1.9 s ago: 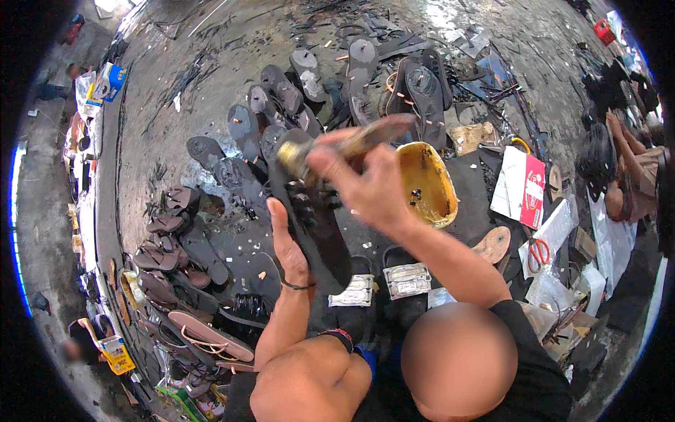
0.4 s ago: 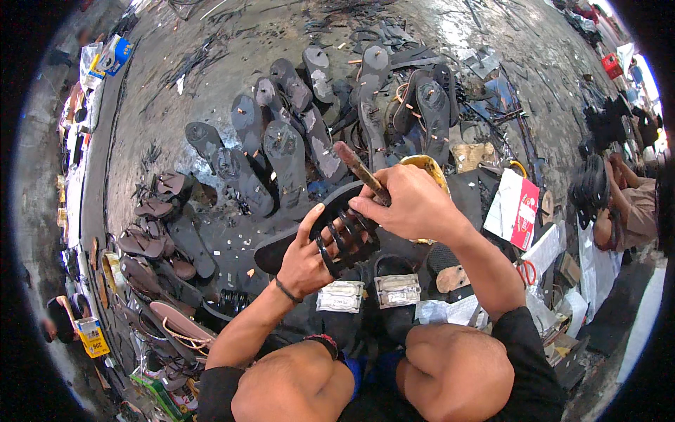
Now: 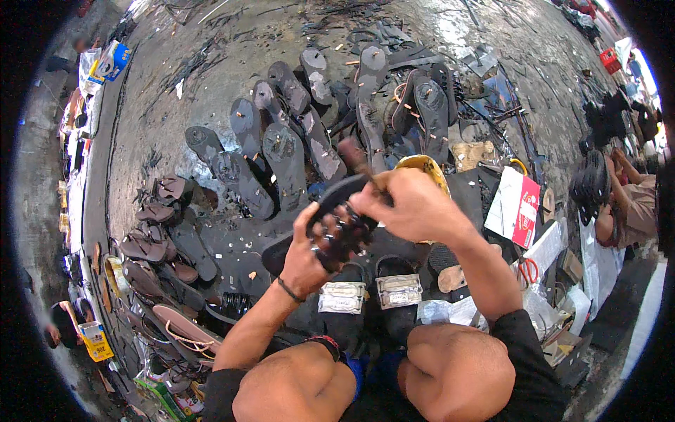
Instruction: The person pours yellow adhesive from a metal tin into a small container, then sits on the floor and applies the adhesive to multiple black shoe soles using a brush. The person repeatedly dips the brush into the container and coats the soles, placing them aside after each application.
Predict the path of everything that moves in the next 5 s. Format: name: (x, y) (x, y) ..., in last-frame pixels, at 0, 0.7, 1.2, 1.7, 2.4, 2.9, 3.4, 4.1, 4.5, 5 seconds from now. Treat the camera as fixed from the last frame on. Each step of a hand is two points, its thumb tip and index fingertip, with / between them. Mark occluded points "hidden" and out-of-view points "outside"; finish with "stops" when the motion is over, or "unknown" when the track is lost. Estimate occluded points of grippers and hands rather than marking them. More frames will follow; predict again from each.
wooden-handled glue brush: (364, 172) (360, 172) (334, 188) (389, 131) (359, 148) (444, 177) (463, 236) (413, 213) (352, 230) (350, 223)
black multi-strap sandal: (325, 225) (291, 201) (300, 209) (297, 211) (332, 129) (330, 66) stops
pink thong sandal with black sole: (245, 274) (245, 274) (245, 274) (245, 274) (245, 274) (250, 276) (295, 273) (325, 251) (328, 246) (322, 236)
left hand: (343, 244)/(355, 223) (247, 193)/(277, 176) (253, 195)/(293, 178) (256, 199)/(286, 181) (285, 241)/(304, 231) (272, 294)/(261, 283) (286, 273)/(281, 258) (332, 223)/(336, 212) (300, 218)/(326, 204) (285, 219)/(312, 210)
right hand: (363, 197)/(378, 199) (349, 176)/(359, 166) (310, 206)/(317, 188) (347, 146)/(352, 144) (342, 146)/(345, 155) (430, 182)/(436, 173) (456, 239)/(465, 229) (397, 222)/(399, 206) (344, 230)/(347, 214) (353, 212)/(348, 204)

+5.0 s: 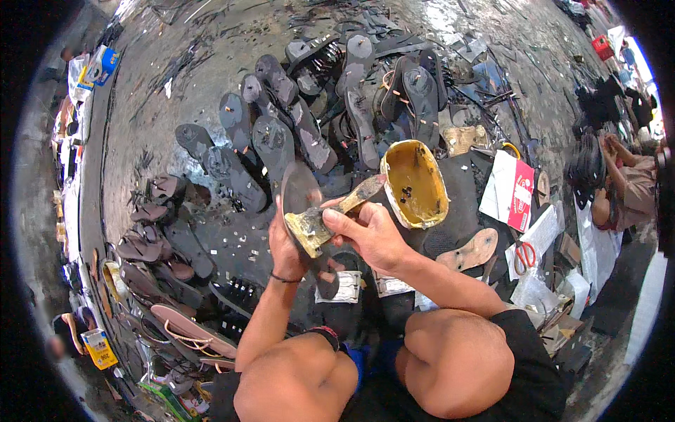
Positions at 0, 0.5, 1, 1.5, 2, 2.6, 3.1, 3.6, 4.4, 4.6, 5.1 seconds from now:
wooden-handled glue brush: (335, 211) (337, 198) (330, 206) (352, 224) (360, 204) (387, 127) (458, 186) (452, 202) (361, 174) (326, 169) (327, 179)
pink thong sandal with black sole: (309, 227) (278, 186) (276, 186) (270, 183) (265, 181) (371, 90) (378, 78) stops
black multi-strap sandal: (236, 294) (236, 294) (236, 294) (236, 294) (236, 294) (236, 294) (236, 294) (308, 265) (291, 227) (294, 225) (269, 213)
left hand: (272, 211)/(299, 202) (247, 193)/(283, 180) (243, 191)/(283, 183) (232, 192)/(267, 177) (227, 194)/(263, 182) (318, 270)/(309, 256) (276, 306)/(250, 297) (303, 283)/(301, 274) (253, 208)/(292, 195) (248, 199)/(290, 182) (220, 210)/(243, 189)
right hand: (338, 199)/(333, 193) (324, 211)/(328, 196) (315, 220)/(317, 204) (341, 222)/(341, 219) (341, 216)/(343, 214) (386, 117)/(381, 123) (447, 192)/(451, 184) (439, 217)/(445, 210) (342, 188)/(342, 168) (306, 189)/(310, 168) (310, 192)/(316, 175)

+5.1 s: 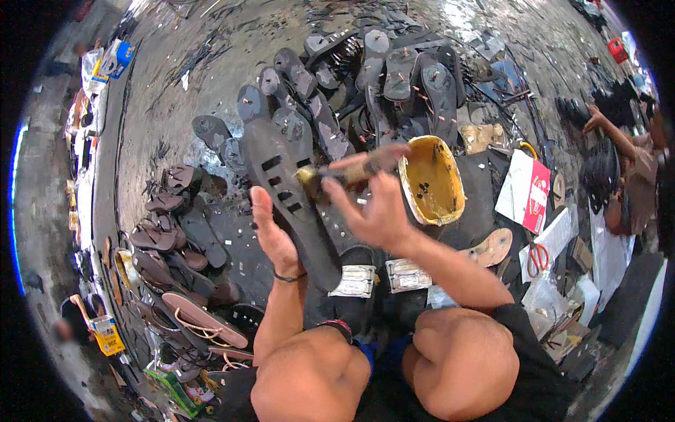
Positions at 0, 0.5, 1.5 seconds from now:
wooden-handled glue brush: (351, 171) (384, 140) (397, 162)
black multi-strap sandal: (291, 203) (298, 200) (304, 229)
left hand: (243, 198)/(266, 178) (257, 193)/(282, 171) (280, 215)/(294, 208)
right hand: (334, 182)/(340, 167) (354, 153)/(357, 141) (377, 169)/(380, 161)

